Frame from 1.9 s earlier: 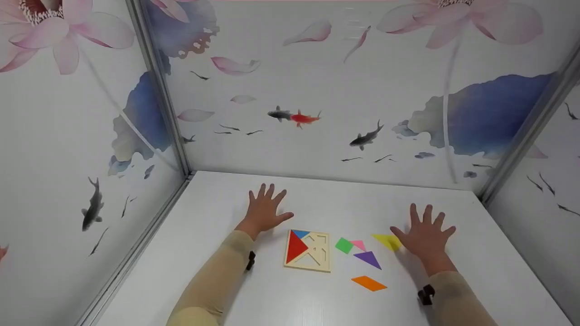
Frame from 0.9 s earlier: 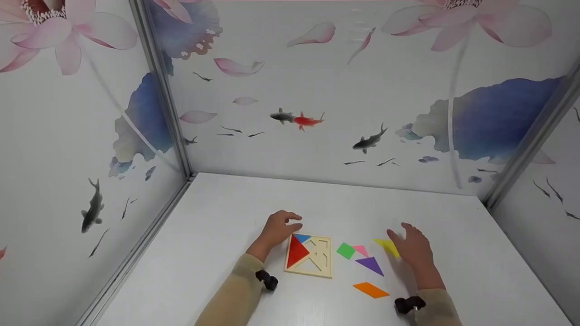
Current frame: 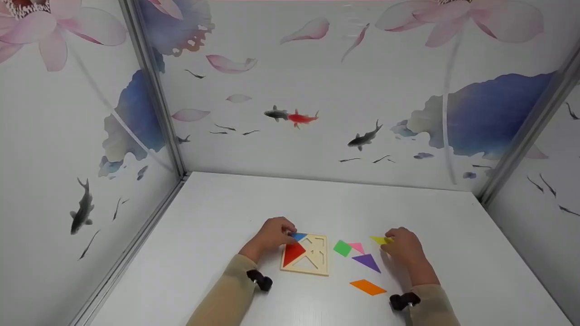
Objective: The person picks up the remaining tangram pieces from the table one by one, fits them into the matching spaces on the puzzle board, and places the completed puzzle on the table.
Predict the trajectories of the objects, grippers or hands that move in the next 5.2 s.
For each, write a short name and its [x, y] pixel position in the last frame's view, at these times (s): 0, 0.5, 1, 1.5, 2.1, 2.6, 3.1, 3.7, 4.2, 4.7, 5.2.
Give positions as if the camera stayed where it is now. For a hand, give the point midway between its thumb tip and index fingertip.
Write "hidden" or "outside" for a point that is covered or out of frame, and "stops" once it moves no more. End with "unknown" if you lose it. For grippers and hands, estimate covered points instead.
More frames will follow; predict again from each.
yellow triangle tangram piece: [382, 242] [382, 241] [381, 241] [379, 241] [380, 242] [381, 241] [382, 240] [386, 237] [385, 232] [380, 230] [362, 232]
right hand: [388, 241] [389, 245] [390, 246] [389, 246] [390, 245] [390, 243] [393, 240] [394, 232] [391, 229] [385, 224] [369, 225]

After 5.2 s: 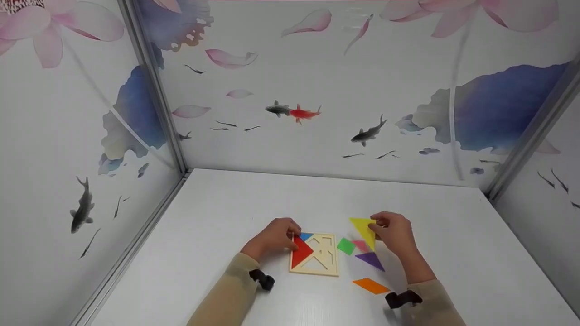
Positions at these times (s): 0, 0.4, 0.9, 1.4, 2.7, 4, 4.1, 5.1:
yellow triangle tangram piece: [366, 229] [352, 234] [343, 237] [338, 240] [328, 252] [318, 262] [317, 262] [312, 266]
right hand: [373, 223] [360, 227] [352, 230] [348, 232] [334, 242] [323, 250] [323, 250] [319, 255]

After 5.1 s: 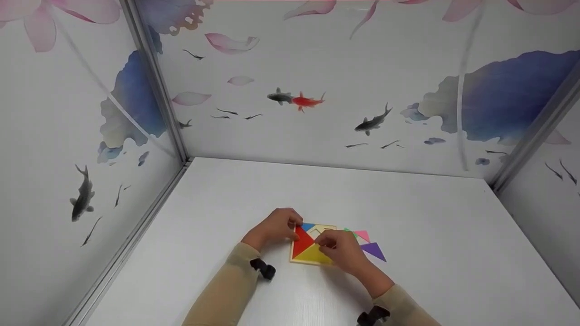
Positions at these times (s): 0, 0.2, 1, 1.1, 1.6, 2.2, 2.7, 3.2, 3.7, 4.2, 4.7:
left hand: [307, 231] [307, 231] [307, 232] [308, 231] [308, 231] [308, 232] [307, 232] [308, 231] [307, 232] [313, 230] [316, 241]

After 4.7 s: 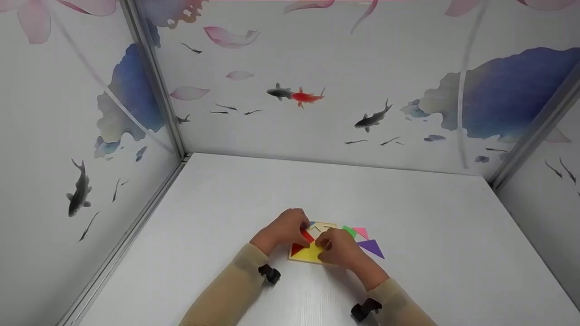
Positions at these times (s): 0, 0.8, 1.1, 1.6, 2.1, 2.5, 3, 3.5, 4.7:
right hand: [321, 251] [321, 251] [328, 246] [351, 245] [364, 261] [365, 268] [363, 257] stops

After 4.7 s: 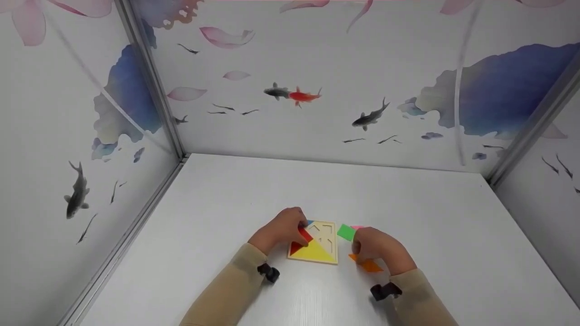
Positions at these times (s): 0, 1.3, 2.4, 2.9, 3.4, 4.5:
orange parallelogram tangram piece: [366, 264] [355, 258] [343, 245] [339, 240] [336, 239] [332, 241]
right hand: [361, 259] [351, 252] [344, 235] [343, 231] [341, 231] [337, 233]

